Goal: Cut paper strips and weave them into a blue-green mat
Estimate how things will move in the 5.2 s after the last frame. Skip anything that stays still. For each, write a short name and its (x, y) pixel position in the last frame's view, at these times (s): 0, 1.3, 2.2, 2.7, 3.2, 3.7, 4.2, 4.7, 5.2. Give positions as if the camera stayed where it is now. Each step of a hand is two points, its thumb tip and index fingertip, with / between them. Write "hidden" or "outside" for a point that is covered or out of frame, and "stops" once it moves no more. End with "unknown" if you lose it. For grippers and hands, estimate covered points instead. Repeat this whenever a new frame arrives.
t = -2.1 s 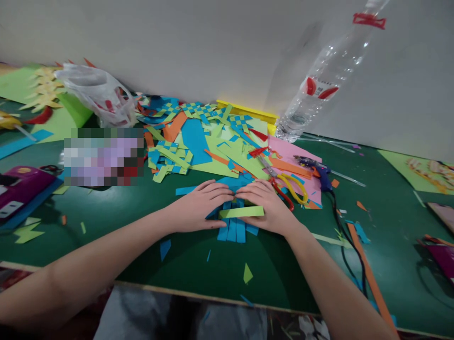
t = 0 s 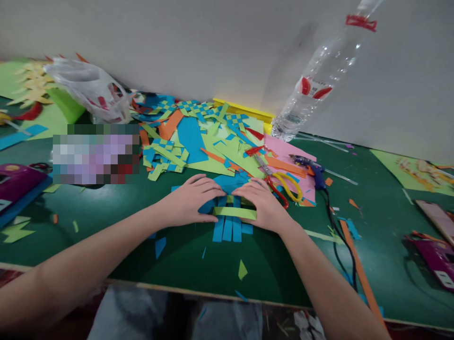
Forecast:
light green paper strip: (235, 212) (234, 204) (219, 180) (210, 189) (225, 190) (227, 191) stops
blue fringed paper weaving mat: (228, 216) (229, 218) (226, 204) (225, 204) (224, 206) stops
left hand: (219, 220)/(225, 197) (221, 213)/(217, 208) (216, 196)/(206, 193) (214, 202)/(209, 197) (213, 206)/(208, 201) (213, 203)/(212, 196) (217, 204)/(214, 194) (217, 208)/(213, 191) (220, 208)/(218, 194)
right hand: (235, 217)/(231, 196) (232, 218)/(228, 194) (239, 205)/(236, 188) (239, 206)/(230, 191) (236, 212)/(231, 195) (238, 213)/(233, 200) (231, 221)/(227, 202) (227, 233)/(219, 208) (229, 225)/(226, 210)

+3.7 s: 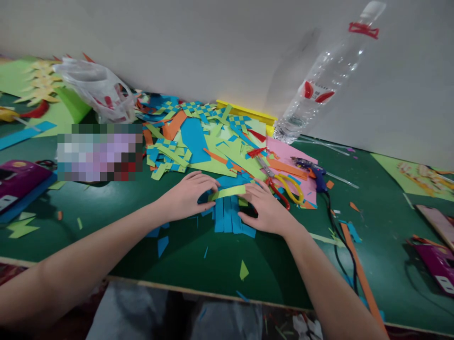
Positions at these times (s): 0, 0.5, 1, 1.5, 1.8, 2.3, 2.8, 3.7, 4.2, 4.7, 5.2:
light green paper strip: (229, 192) (232, 194) (230, 197) (229, 195) (230, 195) (231, 197) (230, 196) (229, 198) (227, 211) (230, 211) (229, 204)
left hand: (215, 203)/(214, 197) (219, 204)/(216, 194) (219, 208)/(215, 192) (222, 208)/(220, 194) (221, 206)/(221, 186) (221, 210)/(224, 188) (221, 209)/(223, 193) (218, 204)/(219, 198) (219, 210)/(221, 204) stops
right hand: (239, 214)/(235, 201) (233, 221)/(229, 203) (229, 233)/(221, 208) (231, 225)/(228, 210) (229, 233)/(225, 203) (228, 236)/(225, 201) (228, 229)/(227, 201) (229, 215)/(226, 205) (230, 208)/(226, 204) (230, 206)/(227, 204) (232, 203)/(230, 204)

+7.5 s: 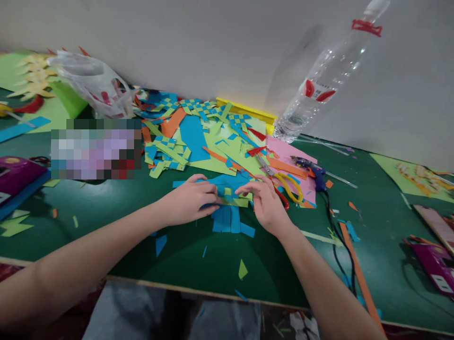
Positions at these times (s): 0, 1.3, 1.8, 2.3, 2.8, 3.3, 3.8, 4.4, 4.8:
left hand: (217, 206)/(222, 206) (212, 204)/(214, 194) (217, 204)/(219, 194) (213, 203)/(215, 191) (214, 203)/(216, 193) (214, 204)/(217, 193) (214, 208)/(220, 192) (215, 196)/(216, 194) (216, 201)/(219, 192)
right hand: (256, 194)/(242, 189) (232, 211)/(233, 194) (231, 211)/(231, 194) (232, 211)/(232, 195) (231, 212)/(231, 196) (233, 214)/(234, 193) (230, 221)/(233, 196) (227, 228)/(222, 197) (228, 228)/(223, 194)

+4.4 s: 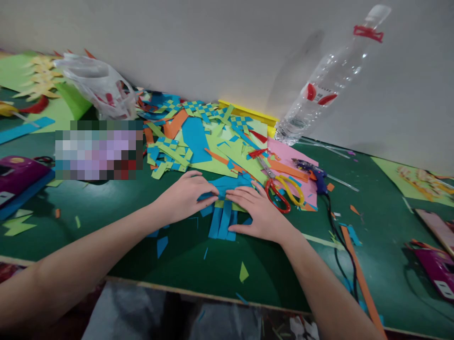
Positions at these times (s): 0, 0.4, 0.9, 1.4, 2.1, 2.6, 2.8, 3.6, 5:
left hand: (217, 198)/(217, 196) (217, 203)/(221, 194) (213, 200)/(227, 200) (213, 200)/(225, 201) (210, 198)/(224, 202) (218, 199)/(224, 191) (223, 211)/(228, 195) (221, 214)/(228, 196) (217, 213)/(220, 198)
right hand: (228, 230)/(223, 199) (229, 230)/(225, 196) (239, 206)/(239, 201) (240, 204)/(236, 201) (240, 203)/(235, 199) (232, 220)/(230, 202) (234, 217)/(234, 208) (239, 208)/(245, 214) (236, 215)/(238, 207)

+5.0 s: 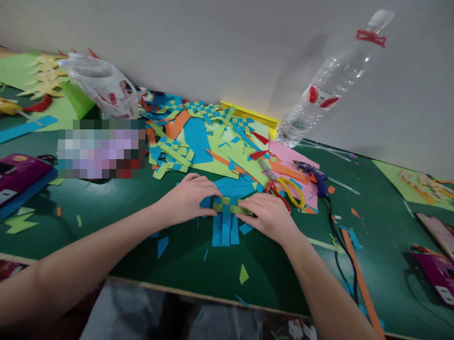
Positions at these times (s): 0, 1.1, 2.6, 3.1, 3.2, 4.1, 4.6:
right hand: (237, 216)/(239, 208) (233, 217)/(230, 205) (234, 217)/(232, 206) (233, 228)/(233, 198) (233, 229)/(233, 198) (236, 218)/(234, 202) (237, 218)/(233, 202)

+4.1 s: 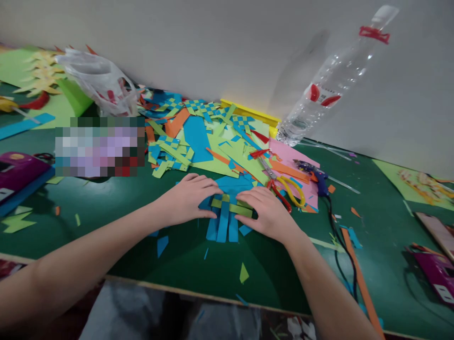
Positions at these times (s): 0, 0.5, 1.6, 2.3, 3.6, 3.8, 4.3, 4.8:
light green paper strip: (232, 208) (232, 208) (232, 208) (232, 209) (231, 203) (230, 199) stops
blue fringed paper weaving mat: (224, 212) (224, 212) (224, 212) (223, 213) (224, 209) (224, 204) stops
left hand: (218, 216)/(222, 196) (218, 216)/(223, 196) (214, 213)/(214, 201) (215, 211)/(217, 197) (217, 207)/(219, 195) (217, 203)/(218, 191) (174, 156)/(184, 146) (174, 156)/(180, 155)
right hand: (236, 217)/(234, 201) (237, 218)/(234, 201) (236, 217)/(234, 200) (236, 218)/(233, 198) (238, 209)/(233, 196) (241, 204)/(236, 195) stops

